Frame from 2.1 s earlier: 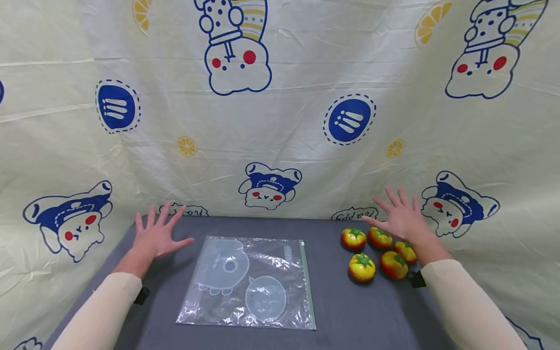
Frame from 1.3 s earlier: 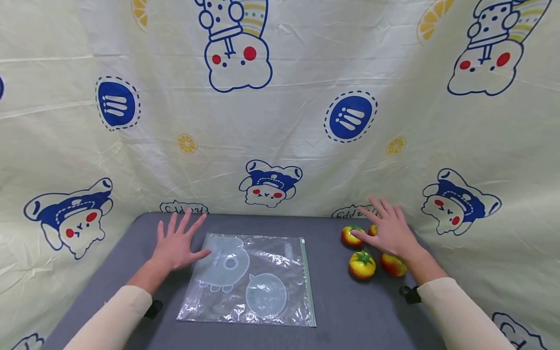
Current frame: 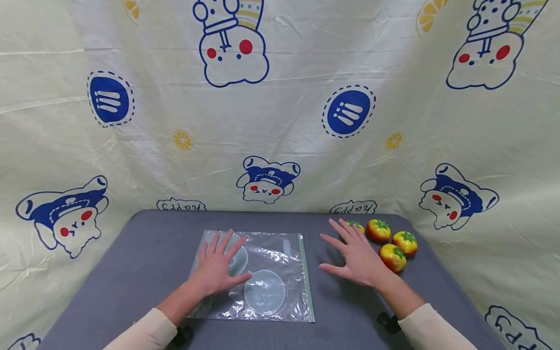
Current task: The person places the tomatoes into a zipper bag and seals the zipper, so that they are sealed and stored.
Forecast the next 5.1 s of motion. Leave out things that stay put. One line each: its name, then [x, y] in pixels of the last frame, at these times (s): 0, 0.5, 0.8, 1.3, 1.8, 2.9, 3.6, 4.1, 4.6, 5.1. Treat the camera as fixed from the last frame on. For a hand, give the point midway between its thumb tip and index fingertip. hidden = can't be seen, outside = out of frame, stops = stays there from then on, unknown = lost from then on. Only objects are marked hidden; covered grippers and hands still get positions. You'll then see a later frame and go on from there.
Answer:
left hand: [258, 254] [271, 262] [278, 268] [286, 276] [290, 280] stops
right hand: [330, 250] [322, 258] [317, 261] [312, 268] stops

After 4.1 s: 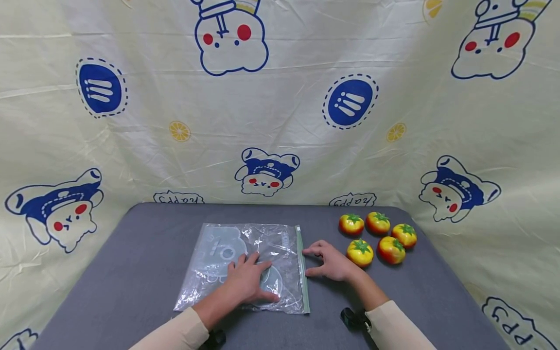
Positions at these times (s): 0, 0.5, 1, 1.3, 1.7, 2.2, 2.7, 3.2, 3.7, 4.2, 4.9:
left hand: [285, 277] [285, 275] [288, 274] [292, 272] [297, 276] [292, 271] [286, 272] [295, 270] [296, 266] [295, 262] [297, 261]

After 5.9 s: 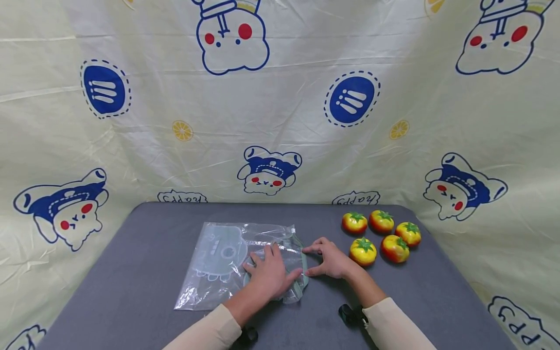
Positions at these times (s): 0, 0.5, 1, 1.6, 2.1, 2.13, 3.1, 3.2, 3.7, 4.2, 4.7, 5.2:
left hand: [297, 255] [299, 259] [301, 257] [300, 261] [301, 266] stops

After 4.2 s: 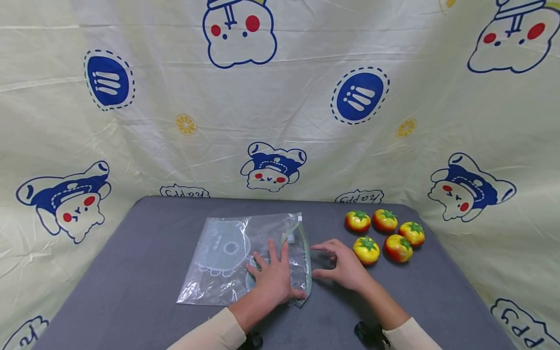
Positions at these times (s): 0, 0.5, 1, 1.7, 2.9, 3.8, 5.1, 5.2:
right hand: [321, 258] [341, 250] [374, 245] [407, 244] [412, 243] [413, 245] [401, 244] [398, 244]

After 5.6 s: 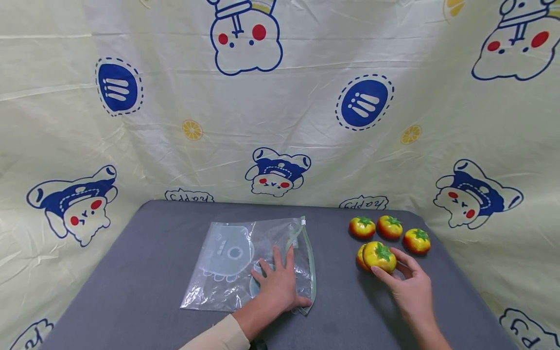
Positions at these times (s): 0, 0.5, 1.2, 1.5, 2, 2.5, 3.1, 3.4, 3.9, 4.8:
yellow-red tomato: [380, 258] [360, 261] [335, 264] [328, 262] [316, 259] [311, 256] [306, 252] [303, 251] [299, 249] [292, 246]
right hand: [389, 252] [371, 258] [348, 260] [341, 259] [331, 256] [326, 253] [320, 250] [318, 248] [314, 247] [311, 248]

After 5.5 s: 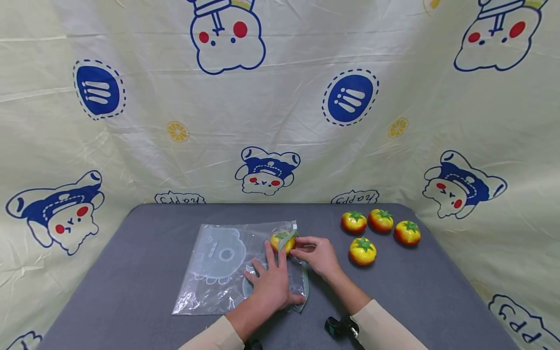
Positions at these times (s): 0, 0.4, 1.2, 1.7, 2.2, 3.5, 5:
right hand: [302, 245] [307, 244] [335, 247] [355, 248] [370, 247] stops

